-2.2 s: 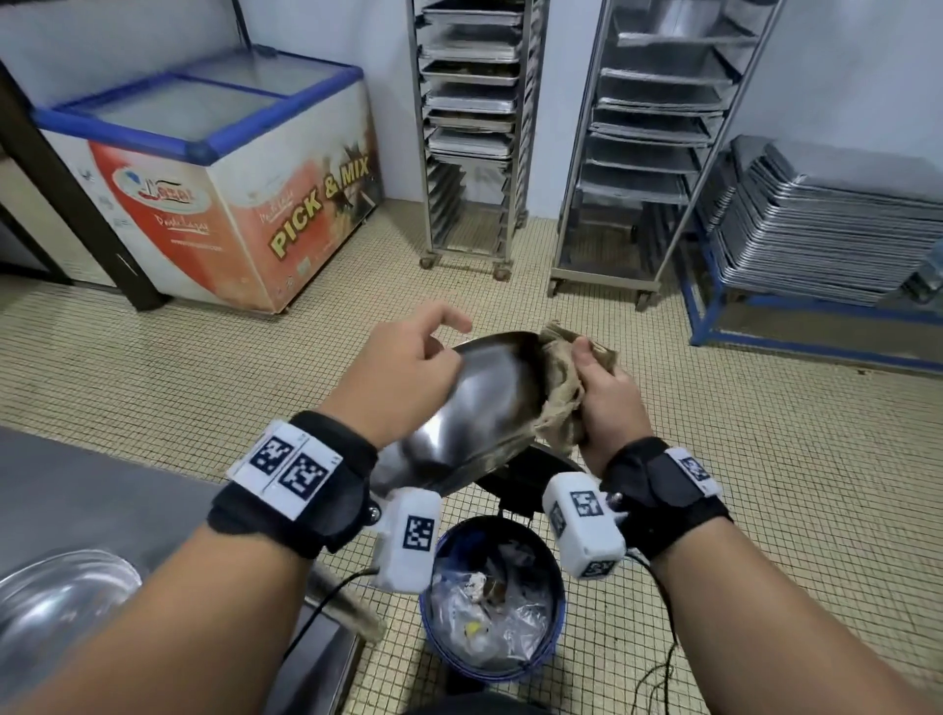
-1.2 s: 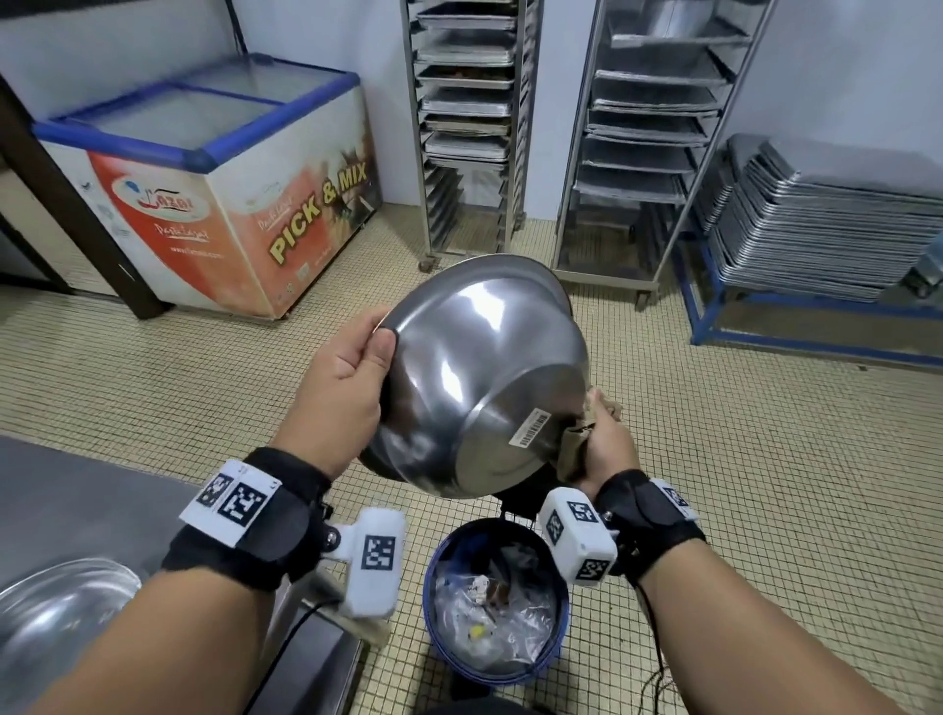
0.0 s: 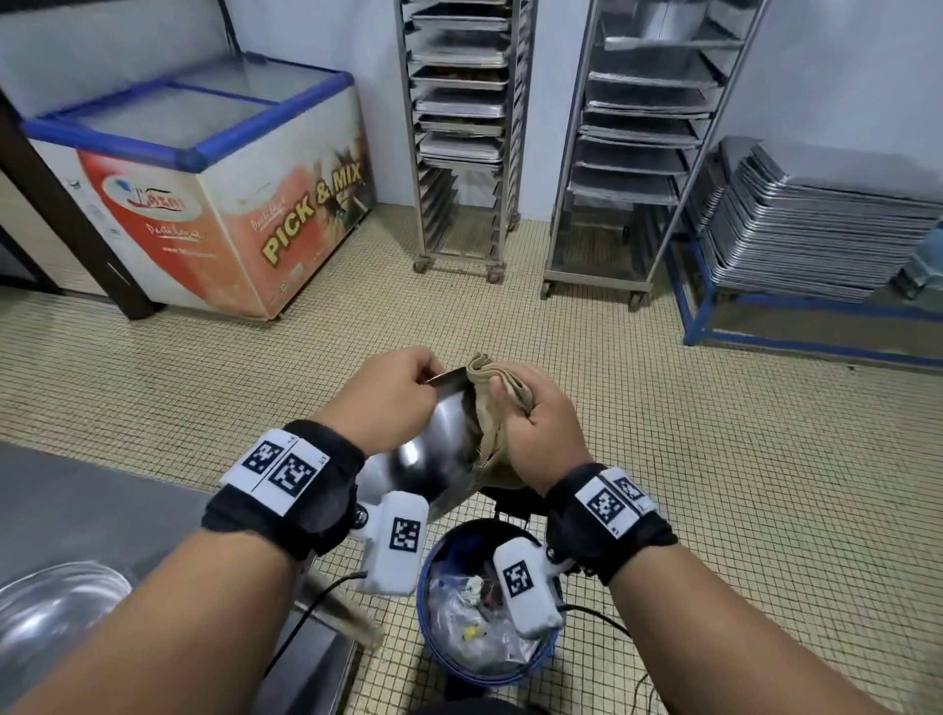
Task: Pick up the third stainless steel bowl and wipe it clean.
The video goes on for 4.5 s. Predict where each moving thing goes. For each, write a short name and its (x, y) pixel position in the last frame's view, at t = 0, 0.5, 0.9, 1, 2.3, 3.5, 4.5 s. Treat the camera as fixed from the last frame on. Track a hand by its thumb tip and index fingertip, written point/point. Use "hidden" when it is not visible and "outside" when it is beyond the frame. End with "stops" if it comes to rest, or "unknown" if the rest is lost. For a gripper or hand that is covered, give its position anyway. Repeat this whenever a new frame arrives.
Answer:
large stainless steel bowl: (435, 442) (452, 424) (454, 373) (453, 371) (434, 369) (403, 361) (380, 380)
khaki wiping cloth: (492, 413) (533, 383) (559, 426) (553, 436) (501, 330) (485, 442) (414, 438)
left hand: (427, 390)/(446, 394) (410, 351)/(415, 383) (346, 326)/(366, 324) (343, 327)/(362, 319) (357, 321)/(366, 289) (333, 344)/(307, 297) (316, 352)/(309, 340)
right hand: (494, 381)/(480, 371) (536, 336)/(523, 354) (580, 377)/(555, 399) (576, 391)/(546, 408) (501, 298)/(501, 275) (503, 392)/(491, 396) (421, 467)/(405, 437)

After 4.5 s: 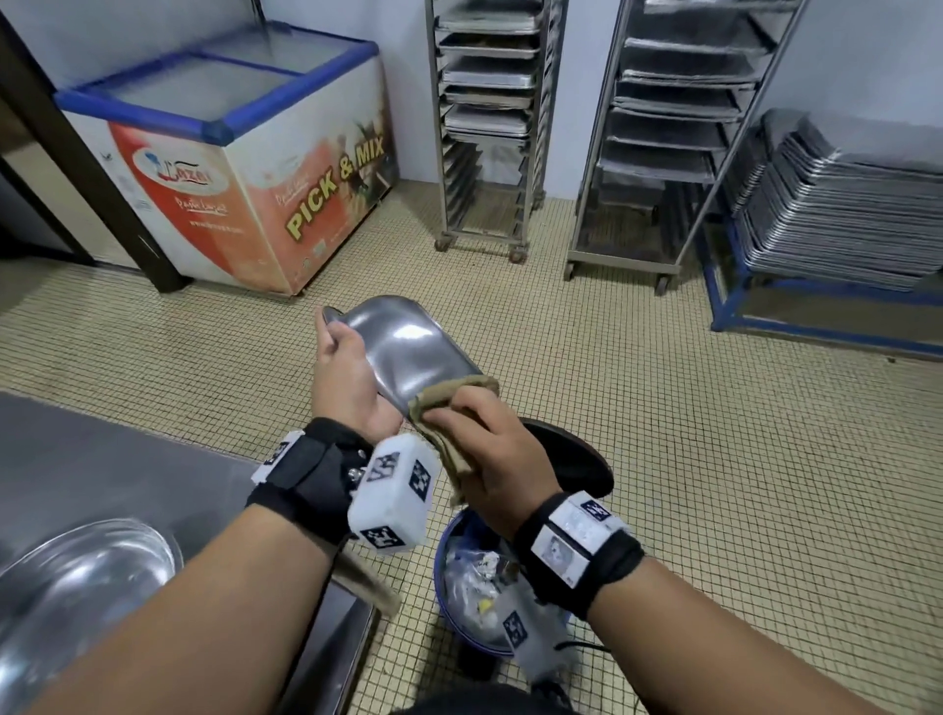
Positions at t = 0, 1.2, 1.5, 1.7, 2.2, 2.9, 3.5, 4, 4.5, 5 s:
large stainless steel bowl: (405, 354) (428, 372) (420, 372) (426, 365) (425, 373) (464, 355) (473, 379) (448, 439) (457, 420) (481, 382)
khaki wiping cloth: (439, 413) (498, 441) (490, 443) (501, 420) (506, 382) (586, 401) (590, 405) (496, 408) (539, 406) (586, 430)
left hand: (343, 324)/(336, 312) (357, 325)/(376, 310) (348, 323)/(368, 309) (363, 337)/(380, 325) (340, 334)/(340, 293) (359, 364)/(375, 336) (405, 331)/(444, 303) (427, 363)/(437, 390) (409, 342)/(423, 360) (398, 329)/(414, 329)
right hand: (446, 441)/(430, 411) (526, 389)/(501, 378) (505, 396)/(493, 374) (514, 392)/(515, 361) (512, 377)/(499, 345) (610, 349)/(604, 337) (611, 363)/(602, 351) (502, 392)/(488, 372) (546, 358)/(528, 361) (602, 380)/(574, 386)

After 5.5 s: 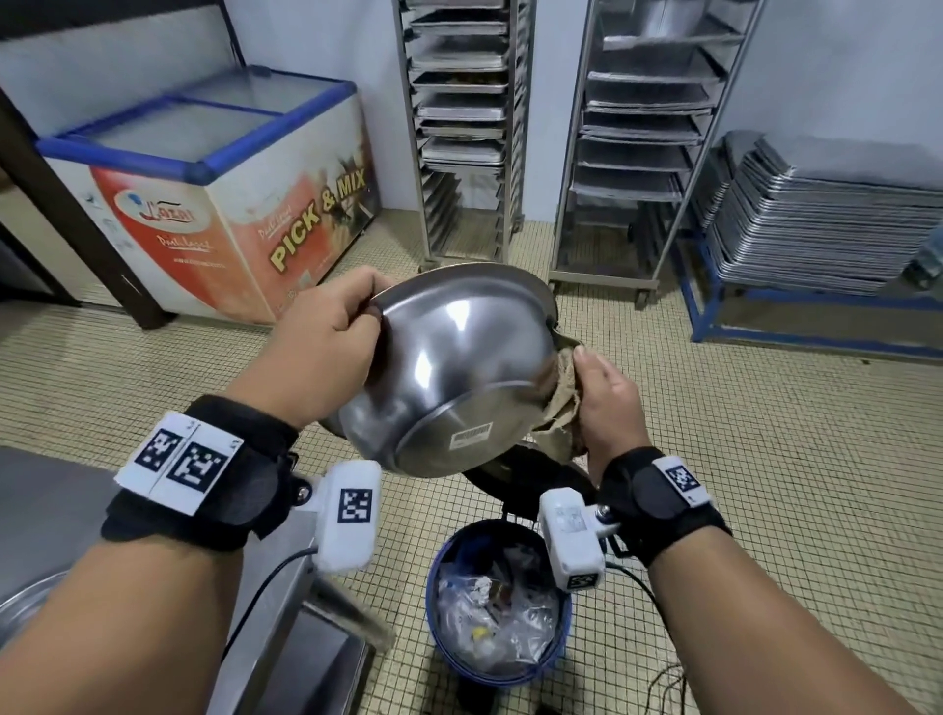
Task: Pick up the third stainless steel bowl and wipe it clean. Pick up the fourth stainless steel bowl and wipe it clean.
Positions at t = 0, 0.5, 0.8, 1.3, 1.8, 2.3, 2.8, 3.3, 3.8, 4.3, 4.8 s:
large stainless steel bowl: (449, 370) (439, 377) (412, 327) (422, 369) (462, 389) (464, 374) (483, 480) (200, 551) outside hidden hidden
khaki wiping cloth: (560, 405) (542, 388) (500, 474) (501, 420) (588, 417) (576, 507) (562, 460) (336, 425) outside hidden hidden
left hand: (376, 311)/(412, 313) (342, 314)/(367, 314) (294, 322)/(321, 334) (319, 350)/(346, 359) (364, 396)/(382, 394) (374, 382)/(399, 382) (416, 449)/(433, 467) outside unknown
right hand: (574, 348)/(548, 365) (564, 341)/(545, 351) (518, 419)/(498, 440) (517, 394)/(524, 366) (606, 385)/(595, 364) (566, 446)/(563, 473) (557, 416)/(532, 434) (306, 440)/(316, 421) outside unknown

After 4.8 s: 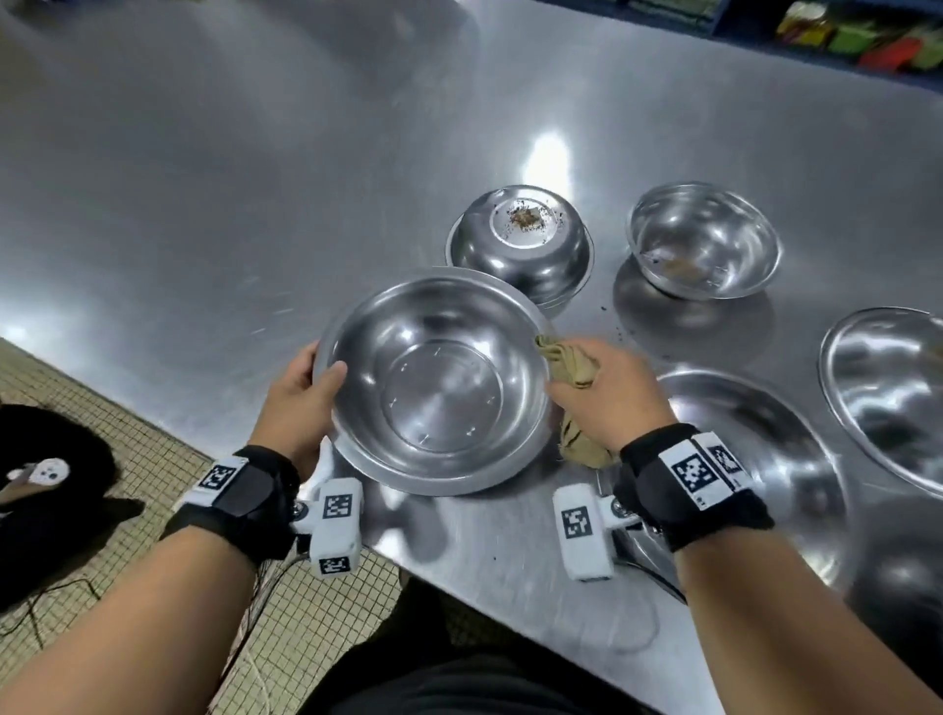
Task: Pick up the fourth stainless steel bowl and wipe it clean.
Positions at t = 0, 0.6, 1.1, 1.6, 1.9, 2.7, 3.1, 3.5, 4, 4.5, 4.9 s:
large stainless steel bowl: (439, 380) (472, 360) (472, 360) (472, 360) (472, 360) (472, 360) (472, 360) hidden hidden hidden hidden
small dented stainless steel bowl: (520, 243) (520, 243) (520, 243) (514, 239) (507, 223) (601, 187) outside outside outside outside outside
khaki wiping cloth: (572, 391) (601, 351) (604, 248) (581, 262) (575, 251) (714, 232) outside outside hidden hidden outside
left hand: (340, 365)/(346, 339) (365, 271)/(367, 294) (440, 228)/(445, 206) (461, 216)/(472, 220) (458, 201)/(473, 180) (525, 148)/(546, 155) (834, 354)/(866, 382) outside outside outside outside
right hand: (549, 381)/(544, 346) (582, 332)/(592, 308) (586, 234)/(598, 226) (576, 229)/(584, 233) (573, 220)/(574, 221) (716, 203)/(717, 190) outside unknown

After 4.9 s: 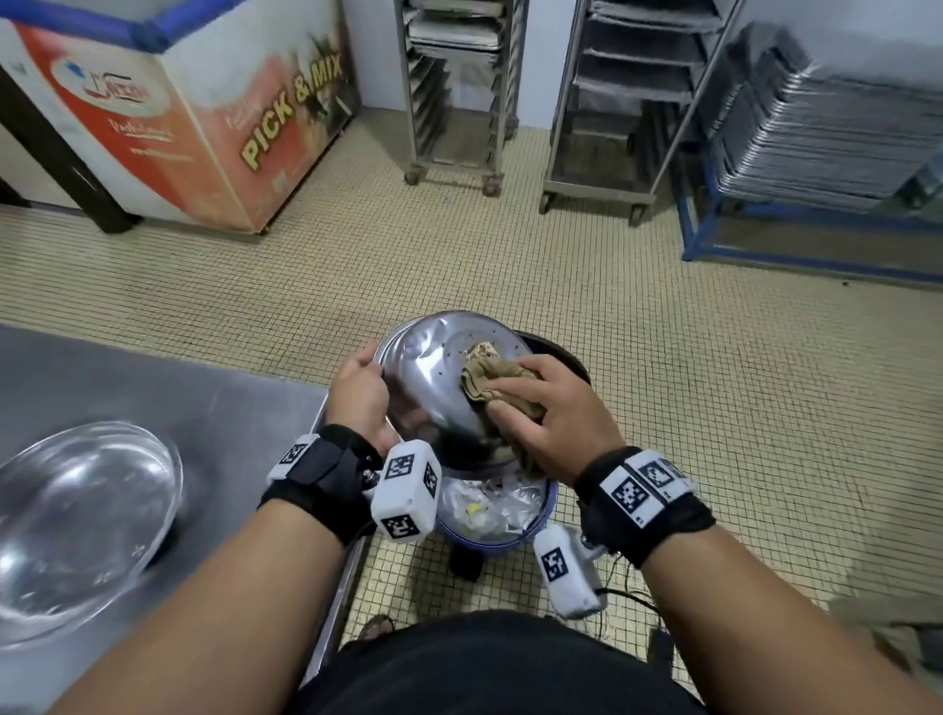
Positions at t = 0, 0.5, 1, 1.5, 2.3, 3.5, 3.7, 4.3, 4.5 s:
small dented stainless steel bowl: (448, 389) (426, 412) (428, 412) (432, 426) (426, 426) (425, 424) (433, 412) (437, 391) (436, 397)
khaki wiping cloth: (495, 383) (525, 411) (467, 398) (513, 410) (508, 437) (439, 349) (457, 334) (518, 430) (524, 414)
left hand: (387, 375)/(386, 344) (357, 394)/(356, 360) (367, 386)/(373, 354) (367, 397)/(372, 367) (358, 374)/(374, 358) (395, 346)/(423, 361) (391, 338)/(416, 354) (366, 329)/(393, 334) (367, 331)/(394, 330)
right hand: (490, 406)/(487, 386) (527, 396)/(524, 384) (461, 395)/(460, 375) (516, 385)/(510, 380) (512, 399)/(502, 401) (437, 356)/(429, 350) (457, 322)/(445, 312) (529, 377)/(511, 391) (542, 368)/(524, 362)

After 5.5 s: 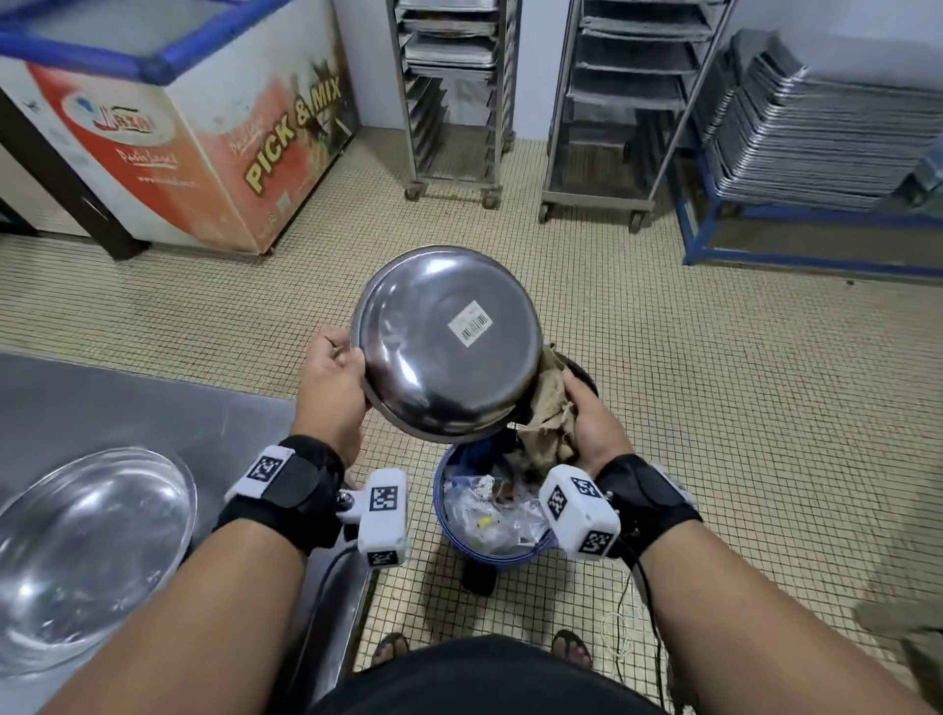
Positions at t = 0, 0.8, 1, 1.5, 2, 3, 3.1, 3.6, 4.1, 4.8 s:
small dented stainless steel bowl: (446, 343) (454, 356) (433, 340) (438, 354) (401, 343) (419, 357) (423, 367) (425, 359) (420, 352) (401, 345)
khaki wiping cloth: (547, 416) (560, 409) (529, 428) (475, 360) (530, 385) (523, 423) (534, 423) (532, 412) (543, 332) (506, 410)
left hand: (358, 355)/(368, 332) (362, 324)/(382, 340) (342, 328)/(364, 340) (353, 339)/(379, 353) (306, 338)/(337, 339) (323, 348)/(348, 343) (327, 348)/(353, 349) (327, 333)/(352, 346) (322, 306)/(347, 326) (306, 317)/(326, 344)
right hand: (549, 365)/(527, 391) (569, 363)/(554, 361) (540, 382)/(519, 382) (469, 375)/(470, 346) (529, 381)/(529, 363) (526, 381)/(516, 378) (533, 380)/(526, 378) (526, 382)/(524, 370) (542, 342)/(541, 327) (499, 440)/(490, 419)

